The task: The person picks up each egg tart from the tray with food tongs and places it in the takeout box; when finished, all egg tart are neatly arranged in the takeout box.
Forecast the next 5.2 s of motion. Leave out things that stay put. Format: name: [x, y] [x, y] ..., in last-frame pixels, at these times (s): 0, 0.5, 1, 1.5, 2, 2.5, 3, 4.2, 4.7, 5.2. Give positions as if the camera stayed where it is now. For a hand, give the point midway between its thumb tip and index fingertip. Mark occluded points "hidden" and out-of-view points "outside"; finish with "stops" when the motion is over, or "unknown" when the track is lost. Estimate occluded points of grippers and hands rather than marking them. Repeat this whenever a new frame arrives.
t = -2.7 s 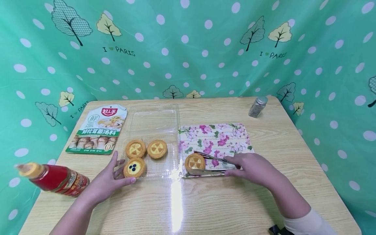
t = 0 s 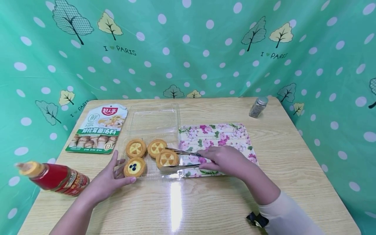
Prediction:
metal food tongs: [192, 160] [188, 162] [189, 160] [200, 150] [219, 134] [249, 130] [266, 132] [267, 148] [267, 148] [268, 151]
right hand: [197, 162] [192, 162] [194, 161] [202, 152] [226, 138] [252, 137] [271, 136] [268, 148] [269, 146] [250, 126]

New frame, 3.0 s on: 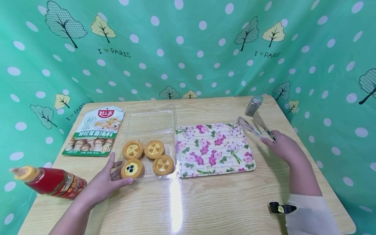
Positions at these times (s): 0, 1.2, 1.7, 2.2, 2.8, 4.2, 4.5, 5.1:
metal food tongs: [260, 131] [262, 146] [261, 146] [261, 149] stops
left hand: [118, 165] [118, 165] [118, 165] [108, 146] [110, 128] [116, 139] stops
right hand: [266, 134] [264, 146] [264, 144] [245, 125] [190, 119] [172, 131] stops

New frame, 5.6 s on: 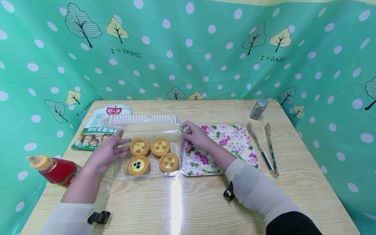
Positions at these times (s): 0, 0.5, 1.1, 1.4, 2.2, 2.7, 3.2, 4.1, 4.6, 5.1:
clear plastic hinged takeout box: [151, 147] [151, 150] [151, 151] [150, 153] stops
left hand: [115, 131] [118, 131] [118, 134] [117, 142] [118, 157] [115, 177] [115, 180] stops
right hand: [178, 133] [179, 131] [179, 131] [179, 135] [179, 143] [179, 142] [180, 148] [181, 173] stops

